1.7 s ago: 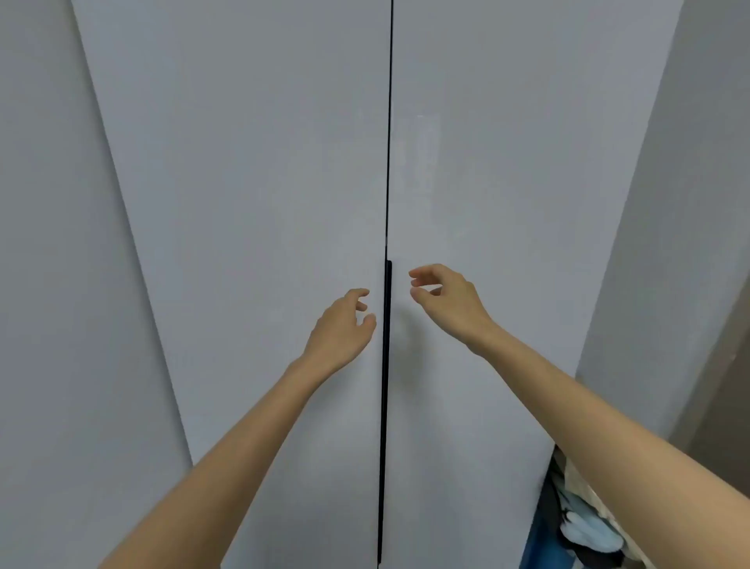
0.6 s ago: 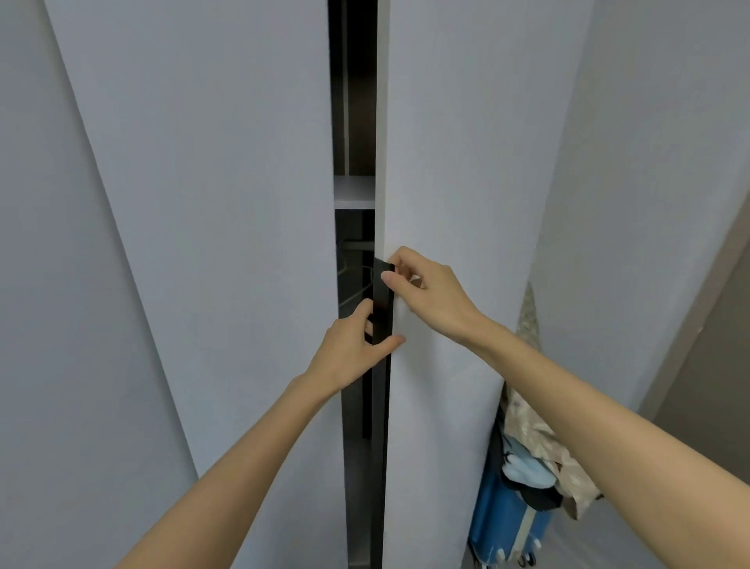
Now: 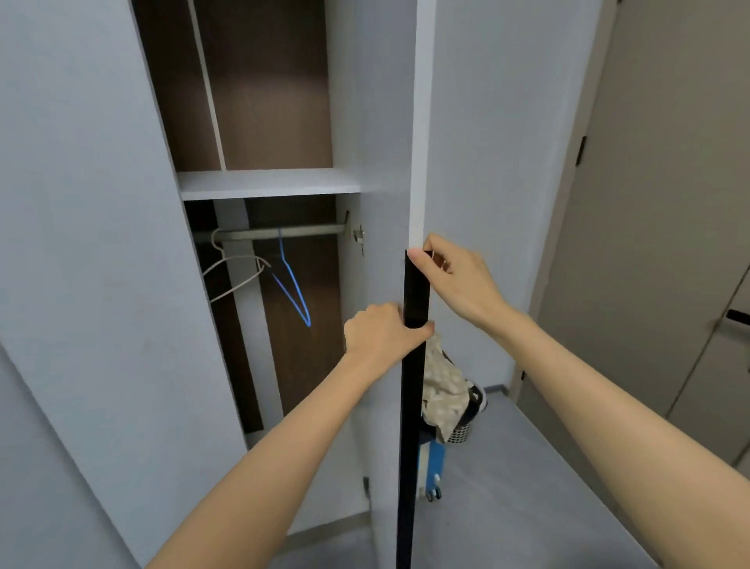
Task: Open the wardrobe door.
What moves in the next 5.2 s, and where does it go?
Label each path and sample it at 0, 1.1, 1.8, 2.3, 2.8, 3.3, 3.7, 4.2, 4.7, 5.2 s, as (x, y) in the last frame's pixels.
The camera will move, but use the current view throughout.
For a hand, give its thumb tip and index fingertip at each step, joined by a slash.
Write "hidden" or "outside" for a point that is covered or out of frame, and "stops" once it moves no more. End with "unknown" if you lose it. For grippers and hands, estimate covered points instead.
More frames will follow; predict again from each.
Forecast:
white wardrobe door with black handle: (393, 293) (435, 256) stops
plain white wardrobe door: (100, 293) (100, 293) (69, 212) (78, 236) (25, 255) outside outside outside stops
left hand: (434, 319)/(403, 333) (205, 303)/(150, 271) (203, 241)/(135, 204) (189, 253)/(118, 210) (118, 294)/(49, 246) outside outside outside (141, 410)/(135, 362) (405, 534)/(416, 475)
right hand: (410, 249)/(427, 273) (218, 257)/(217, 240) (163, 175)/(169, 175) (140, 183)/(152, 180) (59, 197)/(58, 185) outside outside outside (206, 410)/(194, 386) outside/(457, 568)

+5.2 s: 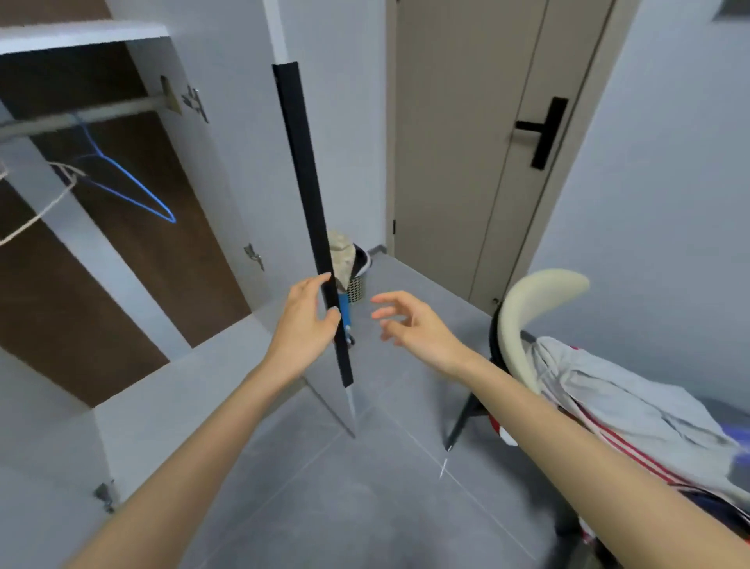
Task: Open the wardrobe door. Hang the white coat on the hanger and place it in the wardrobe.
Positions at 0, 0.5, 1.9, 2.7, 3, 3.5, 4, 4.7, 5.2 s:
white zip coat with red stripes: (633, 411) (633, 411) (637, 379) (673, 341) (671, 334) (524, 425) (352, 510) (405, 552) (435, 517)
left hand: (331, 306)/(327, 269) (485, 360)/(498, 333) (590, 376)/(584, 366) (628, 308)/(621, 319) (635, 270)/(609, 302) (488, 307)/(494, 336) (304, 336)/(311, 339) (357, 408)/(365, 408) (397, 381)/(353, 419)
right hand: (385, 323)/(372, 306) (558, 429)/(550, 401) (638, 391)/(633, 376) (696, 309)/(700, 310) (679, 310)/(691, 282) (532, 380)/(513, 370) (443, 405)/(445, 421) (454, 466)/(468, 434) (550, 437)/(544, 419)

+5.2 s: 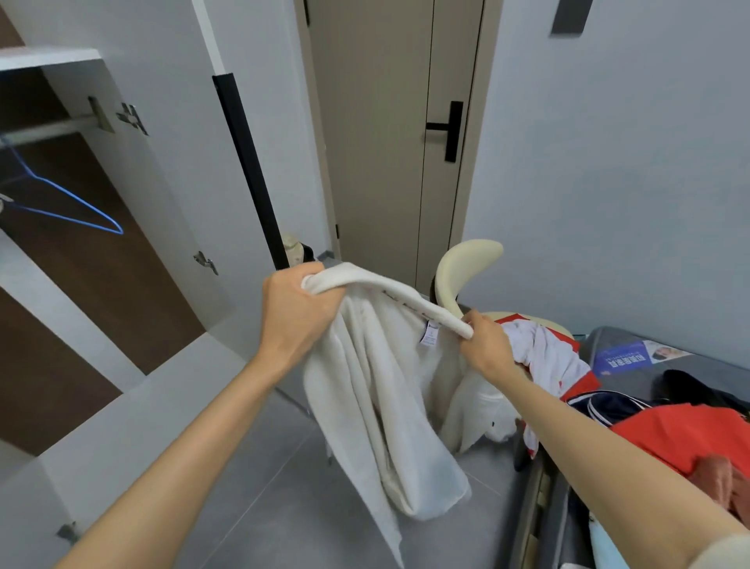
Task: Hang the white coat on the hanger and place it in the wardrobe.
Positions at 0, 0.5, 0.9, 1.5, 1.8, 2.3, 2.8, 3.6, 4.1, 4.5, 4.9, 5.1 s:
white zip coat with red stripes: (387, 393) (413, 395) (456, 390) (469, 426) (480, 410) (544, 368) (541, 372) (526, 373) stops
left hand: (340, 276)/(313, 304) (326, 300)/(344, 286) (374, 298)/(365, 300) (400, 284)/(418, 270) (437, 288)/(443, 292) (508, 262)/(517, 264) (525, 256)/(532, 258) (529, 254)/(533, 254) (468, 270)/(475, 262) (325, 304)/(331, 289) outside/(6, 357) outside
right hand: (468, 338)/(462, 328) (543, 309)/(543, 312) (567, 336)/(560, 335) (591, 407)/(598, 379) (631, 347)/(617, 345) (676, 327)/(665, 314) (640, 297)/(633, 294) (576, 265)/(569, 262) (520, 265)/(510, 260) (390, 284)/(375, 280) (137, 318)/(113, 320) (37, 314)/(3, 317)

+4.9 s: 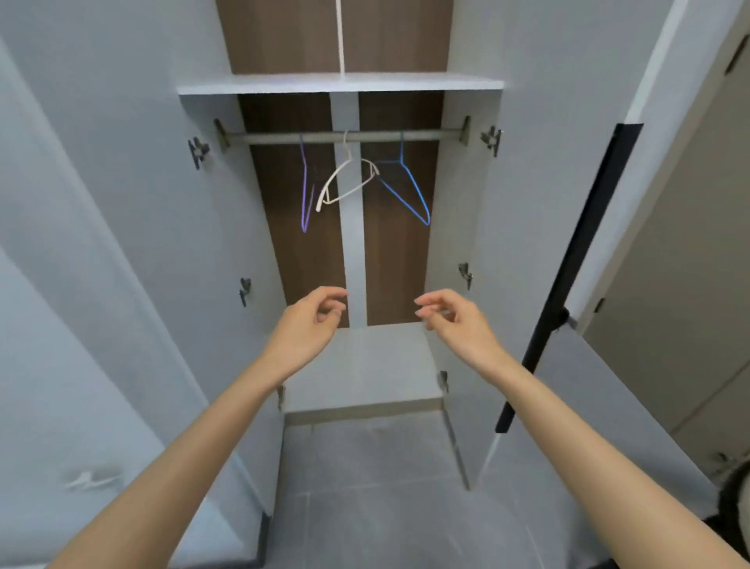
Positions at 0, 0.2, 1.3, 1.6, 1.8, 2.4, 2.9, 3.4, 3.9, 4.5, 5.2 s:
purple hanger: (307, 194) (307, 194) (305, 187) (304, 184) (304, 178) (312, 208) (375, 284) (567, 491) outside outside outside
left hand: (338, 308)/(348, 292) (286, 268)/(294, 253) (305, 211)/(303, 210) (305, 206)/(307, 202) (307, 200)/(309, 198) (281, 203)/(268, 189) (345, 267)/(352, 262) (527, 419)/(515, 431) outside outside outside
right hand: (428, 314)/(415, 306) (375, 272)/(361, 265) (303, 179)/(309, 166) (299, 175)/(303, 161) (300, 166)/(302, 154) (312, 189)/(304, 184) (388, 277)/(371, 264) (585, 457)/(588, 471) outside outside outside

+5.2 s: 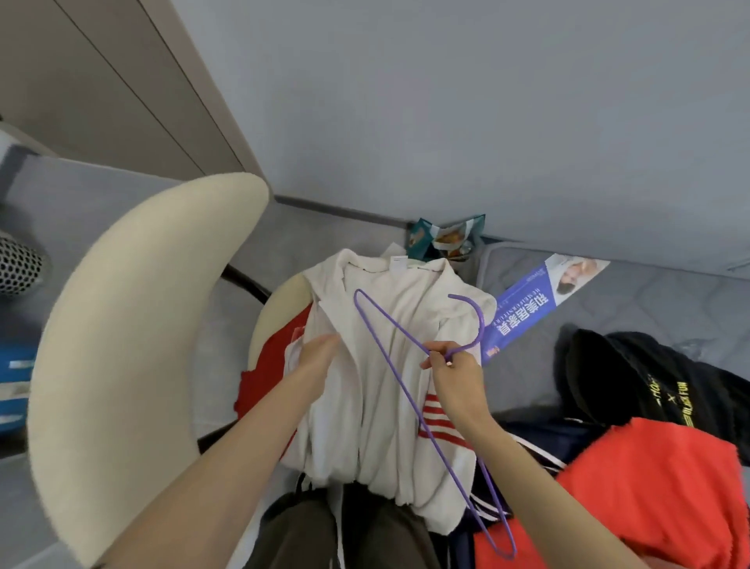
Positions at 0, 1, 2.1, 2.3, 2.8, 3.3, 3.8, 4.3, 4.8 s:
white zip coat with red stripes: (387, 381) (375, 383) (374, 382) (384, 379) (381, 376) (377, 379) (375, 377) (376, 367) (374, 369)
purple hanger: (428, 381) (399, 345) (386, 340) (392, 328) (392, 314) (373, 296) stops
left hand: (339, 338)/(338, 339) (365, 301)/(377, 299) (389, 370)/(383, 366) (383, 352)/(375, 354) (398, 343)/(392, 344) (362, 394)/(341, 369) (354, 369)/(362, 363) (354, 316)/(344, 293) (347, 444)/(320, 417)
right hand: (439, 352)/(424, 347) (390, 310)/(379, 312) (453, 333)/(460, 335) (514, 366)/(517, 358) (515, 340)/(507, 336) (409, 379)/(419, 369) (412, 384)/(414, 390) (398, 346)/(393, 331) (375, 449)/(387, 435)

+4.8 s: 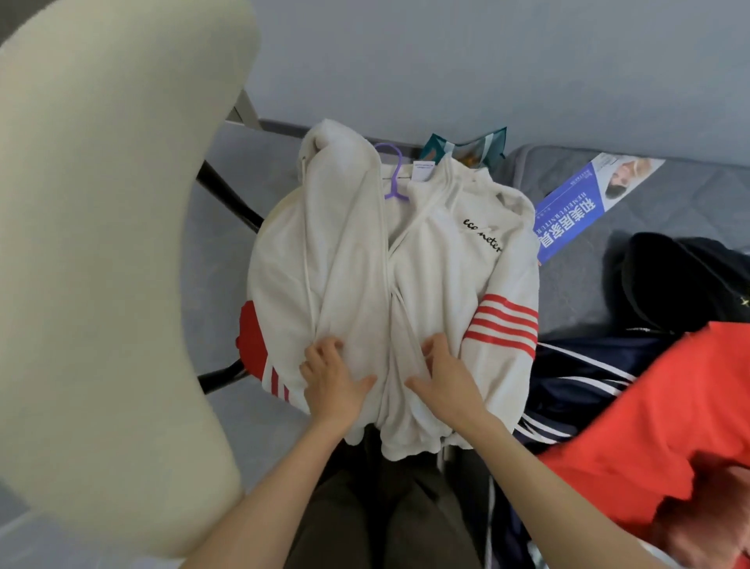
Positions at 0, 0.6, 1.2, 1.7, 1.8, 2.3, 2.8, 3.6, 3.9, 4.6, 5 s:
white zip coat with red stripes: (393, 299) (402, 328) (401, 304) (401, 310) (402, 305) (401, 303) (397, 301) (400, 311) (400, 314) (402, 319) (407, 321)
left hand: (373, 374)/(339, 346) (326, 291)/(328, 303) (365, 360)/(374, 375) (358, 319)/(361, 332) (354, 324)/(357, 332) (350, 359)/(348, 355) (330, 346)/(333, 359) (384, 363)/(372, 376) (388, 369)/(380, 388) (395, 380)/(393, 390) (389, 374)/(389, 387)
right hand: (409, 376)/(422, 359) (567, 300)/(575, 311) (399, 371)/(412, 343) (432, 378)/(428, 368) (422, 396)/(419, 395) (407, 377)/(387, 398) (359, 375)/(370, 378) (387, 393)/(379, 390) (393, 398)/(384, 392) (396, 399)/(384, 396) (399, 401)/(389, 397)

